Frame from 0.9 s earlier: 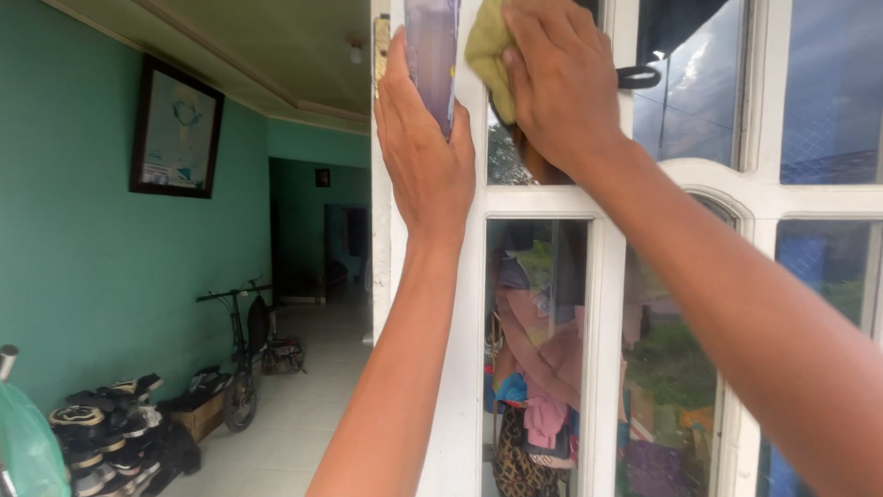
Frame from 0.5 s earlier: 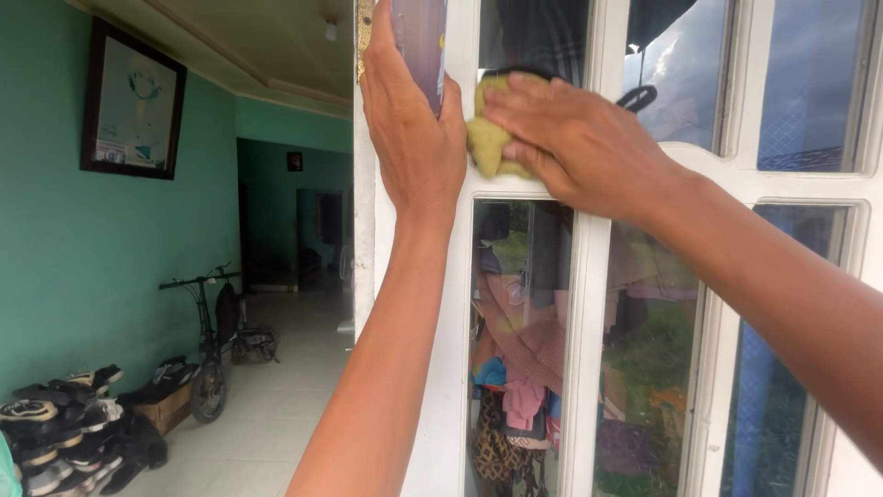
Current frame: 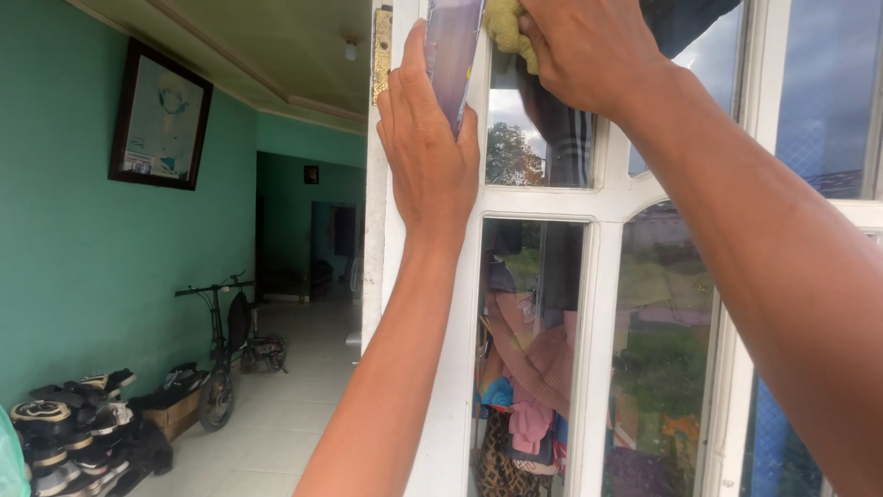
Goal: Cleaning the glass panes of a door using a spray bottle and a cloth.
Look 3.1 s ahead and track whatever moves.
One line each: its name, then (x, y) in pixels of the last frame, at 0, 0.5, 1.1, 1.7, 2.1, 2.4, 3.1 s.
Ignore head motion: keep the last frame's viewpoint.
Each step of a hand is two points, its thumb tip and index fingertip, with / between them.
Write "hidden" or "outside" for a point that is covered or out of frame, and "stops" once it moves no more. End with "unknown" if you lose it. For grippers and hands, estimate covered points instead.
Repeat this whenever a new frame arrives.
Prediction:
purple spray bottle: (451, 58) (450, 62) (444, 56) (436, 63) (453, 60) (440, 64) (426, 71)
yellow-green cloth: (510, 28) (571, 74) (527, 170) (514, 173) (510, 45) (542, 23) (503, 138)
left hand: (463, 109)/(422, 28) (455, 119)/(422, 40) (457, 121)/(414, 46) (449, 124)/(407, 46) (456, 125)/(423, 44) (448, 132)/(412, 55) (455, 114)/(394, 62)
right hand: (537, 18)/(531, 10) (596, 92)/(595, 66) (539, 167)/(516, 131) (526, 191)/(498, 158) (520, 35)/(495, 6) (573, 14)/(560, 0) (502, 144)/(492, 109)

